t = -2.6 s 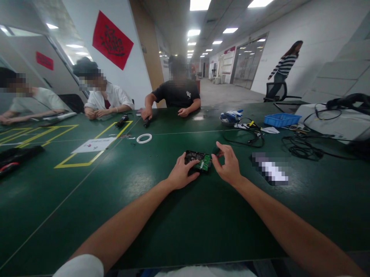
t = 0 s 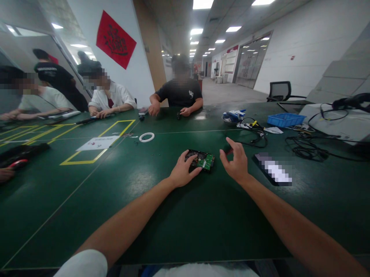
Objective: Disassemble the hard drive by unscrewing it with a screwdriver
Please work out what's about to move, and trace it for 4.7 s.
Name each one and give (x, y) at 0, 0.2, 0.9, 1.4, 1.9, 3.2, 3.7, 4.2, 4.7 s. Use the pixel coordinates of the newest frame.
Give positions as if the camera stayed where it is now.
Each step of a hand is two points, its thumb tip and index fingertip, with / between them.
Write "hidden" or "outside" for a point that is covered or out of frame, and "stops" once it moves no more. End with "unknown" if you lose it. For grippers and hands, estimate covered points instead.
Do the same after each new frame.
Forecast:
dark green-handled screwdriver: (227, 150) (236, 145) stops
left hand: (199, 169)/(197, 157) (179, 152)/(179, 147) (154, 153)/(152, 155) (159, 148)/(159, 150) (206, 167)/(204, 167) (201, 165)/(202, 165) (204, 171)/(204, 167) (204, 170)/(205, 168) (204, 169)/(202, 157)
right hand: (223, 152)/(227, 138) (231, 147)/(237, 134) (231, 148)/(236, 136) stops

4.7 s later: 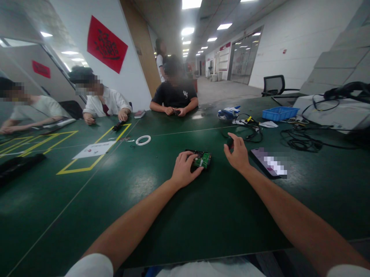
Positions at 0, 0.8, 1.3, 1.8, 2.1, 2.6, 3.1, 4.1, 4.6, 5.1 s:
hard drive with green circuit board: (197, 160) (198, 161) (206, 169) stops
dark green-handled screwdriver: (230, 142) (230, 142) (230, 142) (224, 143) (224, 143) (221, 145) stops
left hand: (200, 167)/(198, 155) (185, 150)/(185, 146) (193, 161)/(194, 162) (191, 166)/(202, 158) stops
right hand: (227, 145)/(229, 133) (227, 145)/(230, 131) (227, 144)/(230, 131) (220, 147)/(225, 134) (220, 147)/(225, 134) (218, 148)/(222, 135) (216, 150)/(218, 138) (218, 149)/(221, 137) stops

